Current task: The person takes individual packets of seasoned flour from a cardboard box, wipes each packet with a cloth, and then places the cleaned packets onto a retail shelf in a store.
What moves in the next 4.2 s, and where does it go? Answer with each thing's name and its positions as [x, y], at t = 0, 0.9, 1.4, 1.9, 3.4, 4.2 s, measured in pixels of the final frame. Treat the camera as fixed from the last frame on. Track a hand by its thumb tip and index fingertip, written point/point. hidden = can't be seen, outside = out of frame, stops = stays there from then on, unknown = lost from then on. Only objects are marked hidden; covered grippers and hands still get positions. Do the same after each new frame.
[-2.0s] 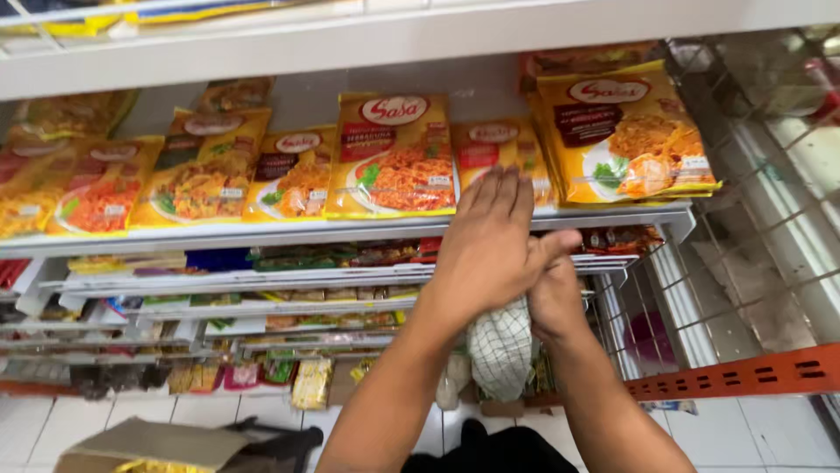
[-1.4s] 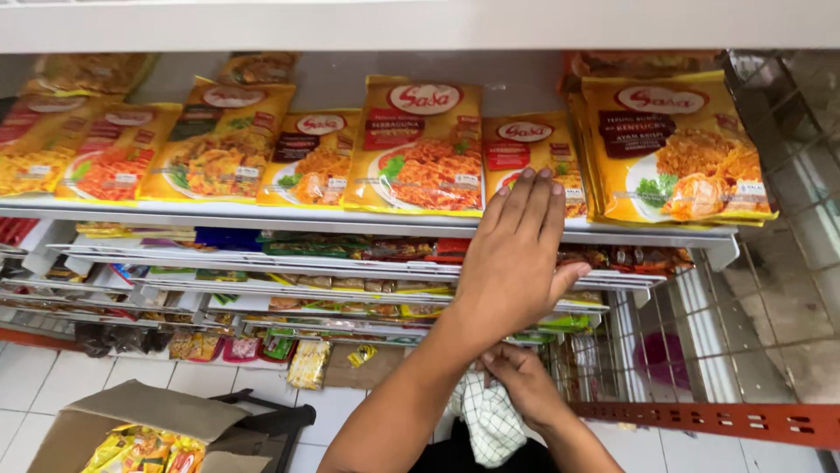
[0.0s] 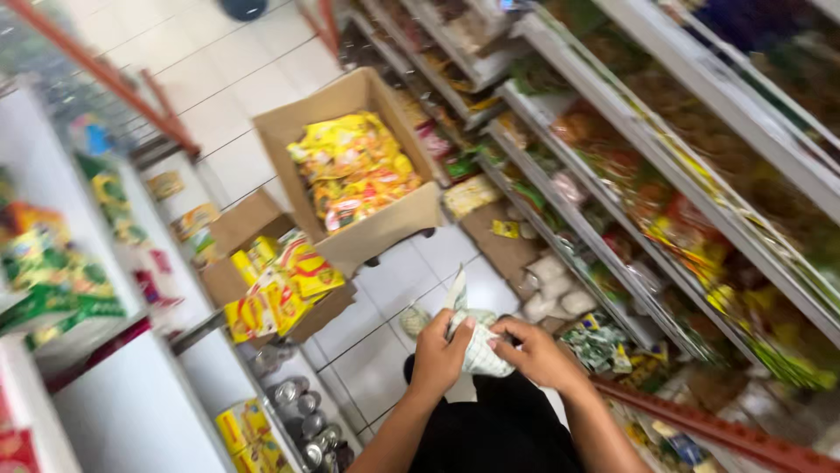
white and green checked cloth: [475, 342] [440, 208] [412, 221] [392, 228] [372, 203] [458, 133]
yellow Sasa flour packet with green label: hidden hidden hidden hidden [346, 179] [411, 135]
left hand: [472, 323]/[466, 328] [437, 202]/[425, 198] [401, 169]/[400, 175] [330, 139]/[324, 138] [347, 179]/[337, 153] [377, 139]/[414, 133]
right hand: [493, 348]/[491, 342] [478, 239]/[480, 224] [431, 237]/[449, 239] [393, 234]/[402, 242] [388, 206]/[393, 211] [437, 154]/[443, 126]

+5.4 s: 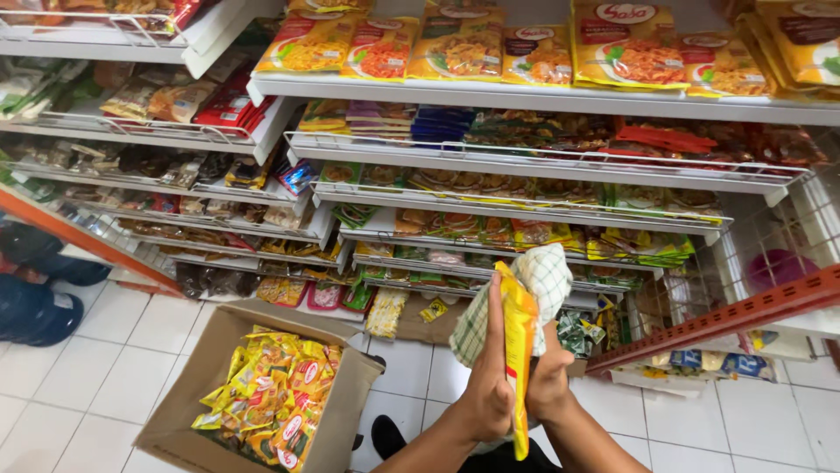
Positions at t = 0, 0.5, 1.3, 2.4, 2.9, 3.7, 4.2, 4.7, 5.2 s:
white and green checked cloth: [535, 292] [542, 317] [582, 313] [549, 340] [555, 357] [549, 354] [535, 324] [541, 354] [560, 371]
yellow Sasa flour packet with green label: [517, 352] [517, 402] [571, 392] hidden [492, 332] [513, 345] [507, 311] [513, 337] [549, 341]
left hand: [500, 386]/[489, 287] [489, 338]/[532, 314] [542, 386]/[580, 334] [498, 357]/[496, 310] [427, 309]/[499, 281] [486, 307]/[535, 303] [483, 294]/[523, 282] [493, 303]/[541, 297] [522, 341]/[549, 290]
right hand: [573, 358]/[523, 275] [565, 389]/[511, 300] [621, 373]/[594, 294] [476, 396]/[475, 328] [620, 346]/[579, 312] [559, 358]/[570, 298] [518, 353]/[535, 296] [565, 328]/[578, 274] [597, 324]/[586, 257]

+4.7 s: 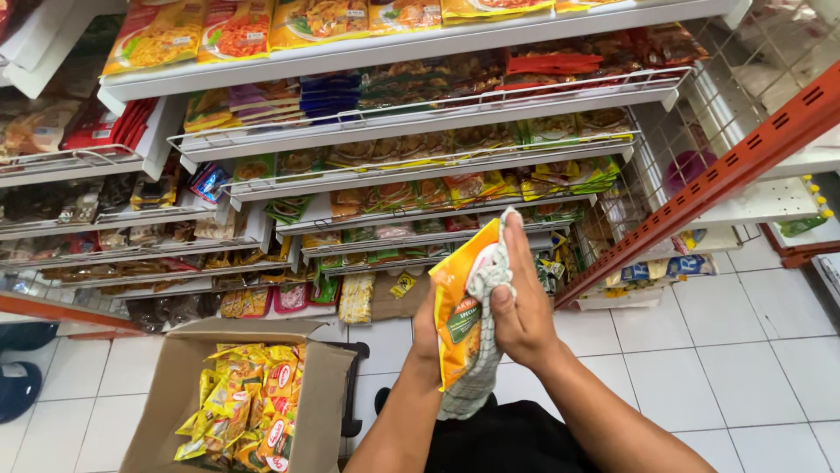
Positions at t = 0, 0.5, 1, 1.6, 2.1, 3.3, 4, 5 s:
white and green checked cloth: [483, 315] [502, 329] [494, 327] [491, 389] [487, 393] [431, 344] [425, 346] outside
yellow Sasa flour packet with green label: [462, 302] [492, 300] [481, 281] [503, 295] [526, 322] [392, 343] [358, 369] [287, 456]
left hand: [436, 272]/[484, 256] [463, 306]/[488, 248] [461, 294]/[485, 244] [498, 328]/[478, 241] [545, 351]/[534, 281] [356, 310]/[417, 254] [352, 329]/[385, 280] [292, 468]/[278, 407]
right hand: [501, 286]/[509, 228] [526, 277]/[515, 208] [512, 281]/[492, 212] [504, 300]/[486, 264] [523, 298]/[494, 269] [422, 401]/[425, 321] [401, 388]/[410, 315] outside/[251, 446]

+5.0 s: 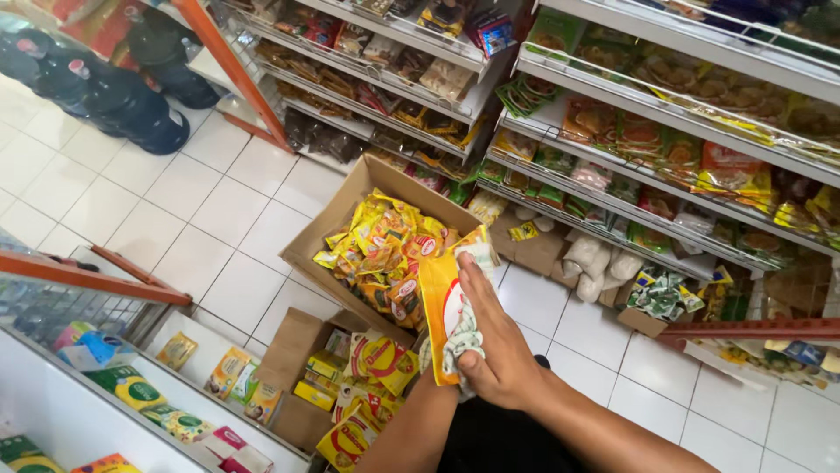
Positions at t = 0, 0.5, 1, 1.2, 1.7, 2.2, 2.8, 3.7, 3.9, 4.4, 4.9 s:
white and green checked cloth: [462, 335] [495, 300] [504, 297] [488, 316] [465, 307] [507, 337] [626, 375] [692, 327] [720, 296] [708, 221] [729, 165]
yellow Sasa flour packet with green label: [450, 302] [447, 297] [439, 310] [443, 318] [435, 284] [453, 288] [600, 303] [641, 258] [663, 236] [721, 128] [763, 32]
left hand: [458, 315]/[454, 257] [436, 280]/[474, 251] [454, 295]/[464, 254] [452, 277]/[477, 244] [460, 301]/[451, 266] [439, 330]/[458, 303] [639, 248]/[683, 241] [630, 228]/[669, 233] [636, 187]/[679, 192] [706, 117]/[718, 114] [732, 13]/[761, 2]
right hand: [463, 354]/[465, 272] [430, 373]/[447, 287] [439, 322]/[452, 247] [451, 293]/[468, 226] [426, 351]/[439, 277] [488, 360]/[475, 356] [639, 345]/[618, 322] [702, 284]/[656, 268] [685, 283]/[645, 275] [737, 182]/[710, 171] outside/[774, 116]

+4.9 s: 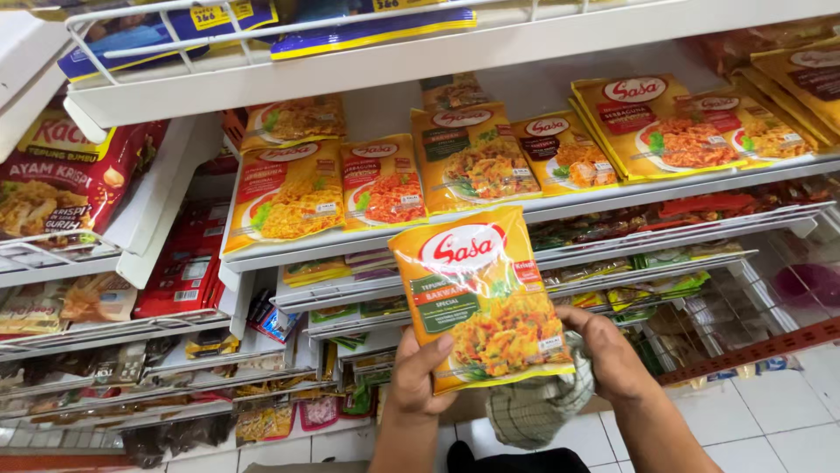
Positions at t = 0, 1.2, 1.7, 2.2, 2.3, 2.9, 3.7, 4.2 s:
white and green checked cloth: [541, 401] [533, 407] [540, 404] [495, 378] [481, 374] [492, 372] [480, 368] [481, 370]
yellow Sasa flour packet with green label: [480, 300] [583, 225] [478, 112] [386, 114] [388, 120] [396, 115] [372, 118] [382, 123]
left hand: [445, 342]/[461, 299] [502, 384]/[499, 402] [516, 387]/[508, 410] [472, 367]/[478, 383] [456, 368]/[466, 378] [471, 357]/[477, 374] [457, 361]/[470, 365] [457, 363]/[464, 379]
right hand: [598, 325]/[538, 317] [614, 269]/[601, 222] [520, 61]/[508, 43] [414, 69]/[414, 69] [416, 97]/[419, 88] [448, 86]/[445, 60] [394, 113]/[393, 110] [367, 88]/[371, 73]

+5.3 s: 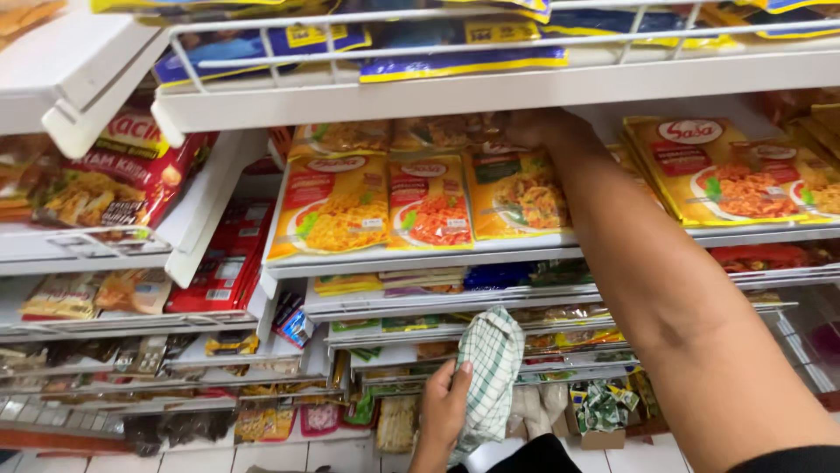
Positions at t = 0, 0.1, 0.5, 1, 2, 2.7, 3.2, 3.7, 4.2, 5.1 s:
white and green checked cloth: [488, 374] [498, 369] [487, 388] [498, 377] [516, 400] outside outside outside outside outside
yellow Sasa flour packet with green label: [440, 131] [433, 124] [457, 115] [457, 115] [457, 115] hidden hidden hidden hidden hidden
left hand: [470, 361]/[478, 372] [481, 366]/[489, 369] [469, 369]/[473, 385] [480, 366]/[488, 375] [504, 387]/[507, 396] outside outside outside outside outside
right hand: [495, 117]/[497, 96] [492, 115]/[494, 95] [505, 113]/[510, 93] [499, 193]/[508, 145] [548, 182]/[558, 145] [557, 460]/[538, 461] [513, 464]/[511, 464] outside outside outside

